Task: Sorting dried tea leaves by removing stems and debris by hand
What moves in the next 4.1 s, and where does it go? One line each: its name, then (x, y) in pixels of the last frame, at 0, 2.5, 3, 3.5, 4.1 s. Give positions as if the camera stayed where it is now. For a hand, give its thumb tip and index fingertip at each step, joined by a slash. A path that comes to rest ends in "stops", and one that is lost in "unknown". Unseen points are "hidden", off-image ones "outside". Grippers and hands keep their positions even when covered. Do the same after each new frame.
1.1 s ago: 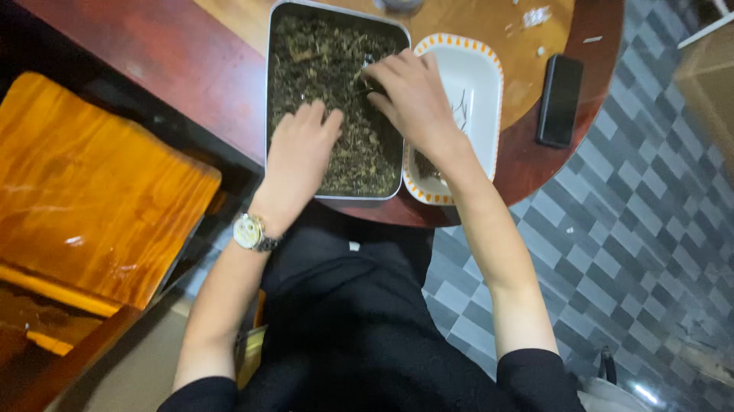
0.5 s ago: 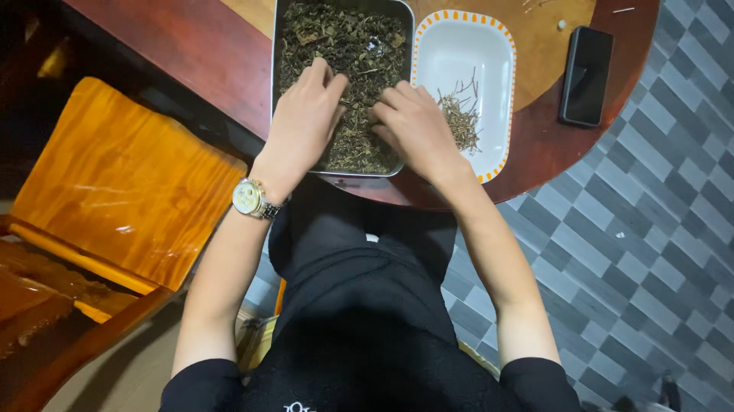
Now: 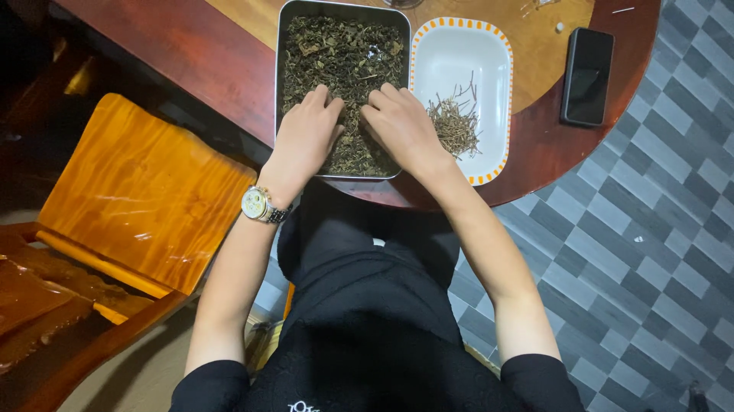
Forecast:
right hand: (366, 122)/(373, 120) (474, 140)/(475, 144) (469, 143)/(470, 147) (456, 147)/(460, 142) (396, 138)/(409, 118)

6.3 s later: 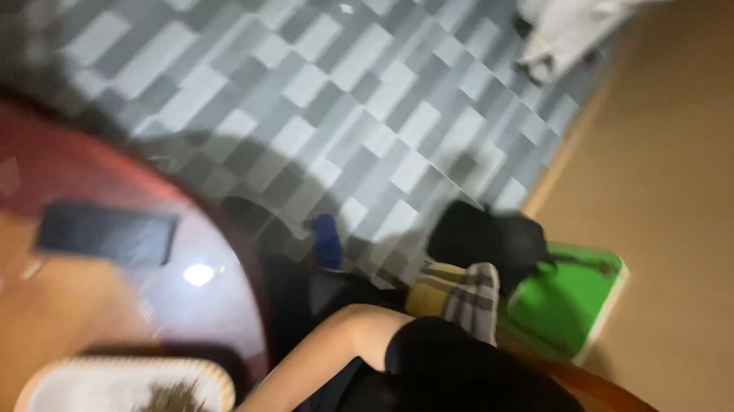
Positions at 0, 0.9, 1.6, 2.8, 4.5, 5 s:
left hand: (241, 331)/(237, 319) outside outside outside outside outside

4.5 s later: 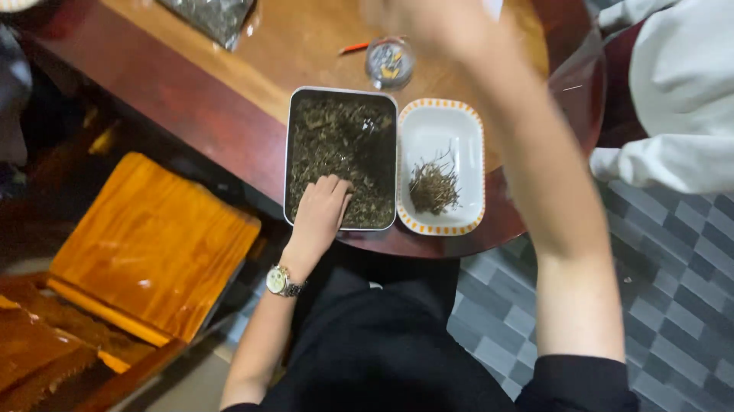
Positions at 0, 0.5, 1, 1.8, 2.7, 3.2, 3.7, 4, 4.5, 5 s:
small dried tea sprig: hidden hidden hidden hidden (363, 161) (367, 164) (364, 167) (364, 177) (374, 184) (455, 181)
left hand: (350, 194)/(349, 190) (349, 198)/(345, 196) (342, 191)/(340, 185) (325, 157)/(321, 151) (362, 156)/(361, 155) (363, 164)/(362, 159) (358, 173)/(353, 160) (359, 189)/(366, 171) (359, 194)/(367, 184) (322, 162)/(318, 158)
right hand: (416, 42)/(401, 38) (348, 145)/(351, 131) (370, 156)/(368, 148) (411, 180)/(411, 174) (388, 174)/(386, 159) (369, 164)/(368, 161) (372, 168)/(372, 162) (363, 182)/(368, 183) (379, 187)/(379, 188) (456, 182)/(458, 179)

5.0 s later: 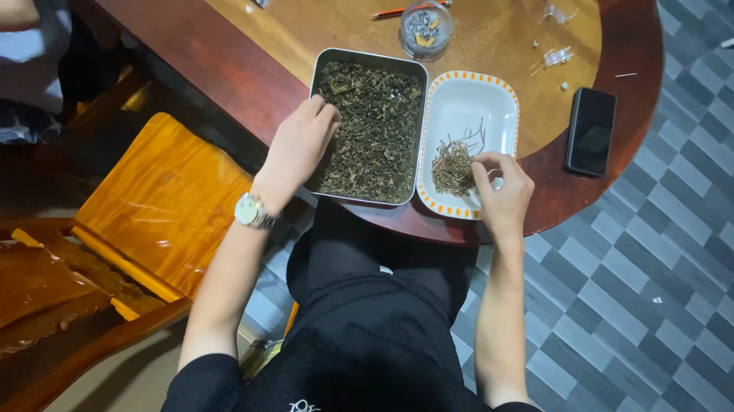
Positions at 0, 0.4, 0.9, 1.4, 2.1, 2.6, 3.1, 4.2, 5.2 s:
left hand: (336, 129)/(332, 125) (351, 117)/(354, 117) (357, 119)/(358, 118) (346, 131)/(348, 127) (396, 204)/(394, 201) (377, 146)/(376, 148) (371, 146)/(377, 143) (386, 182)/(380, 177) (310, 164)/(299, 145)
right hand: (474, 163)/(476, 160) (464, 167)/(467, 166) (461, 169)/(463, 168) (458, 169)/(461, 167) (398, 197)/(401, 197) (455, 187)/(459, 191) (458, 181)/(467, 180) (387, 181)/(389, 181) (457, 167)/(460, 160)

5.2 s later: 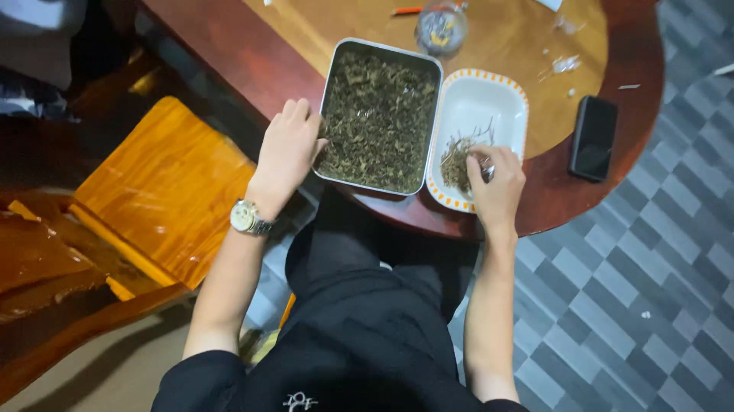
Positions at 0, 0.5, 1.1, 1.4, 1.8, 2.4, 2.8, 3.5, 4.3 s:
left hand: (323, 148)/(315, 128) (345, 138)/(346, 123) (357, 121)/(345, 105) (357, 103)/(358, 103) (336, 136)/(329, 124) (338, 139)/(338, 137) (344, 160)/(340, 146) (343, 155)/(343, 148) (336, 156)/(343, 153)

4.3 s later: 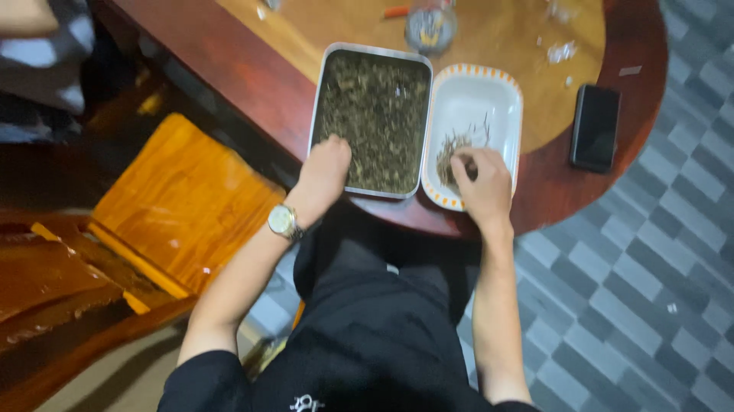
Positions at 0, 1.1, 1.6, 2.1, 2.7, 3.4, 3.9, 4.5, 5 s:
thin dried tea stem: hidden hidden hidden (358, 140) (370, 158) (354, 163) (391, 169) (486, 155) (489, 162)
left hand: (333, 161)/(339, 158) (337, 157)/(343, 152) (349, 149)/(346, 144) (354, 146)/(359, 133) (368, 159)/(372, 152) (355, 165)/(354, 162) (393, 169)/(387, 166) (494, 183)/(484, 144) (481, 175)/(479, 152)
right hand: (453, 159)/(457, 156) (448, 164)/(452, 160) (449, 163)/(452, 160) (450, 160)/(454, 157) (404, 159)/(407, 153) (379, 165)/(383, 156) (394, 174)/(393, 170) (481, 150)/(485, 149) (486, 161)/(491, 159)

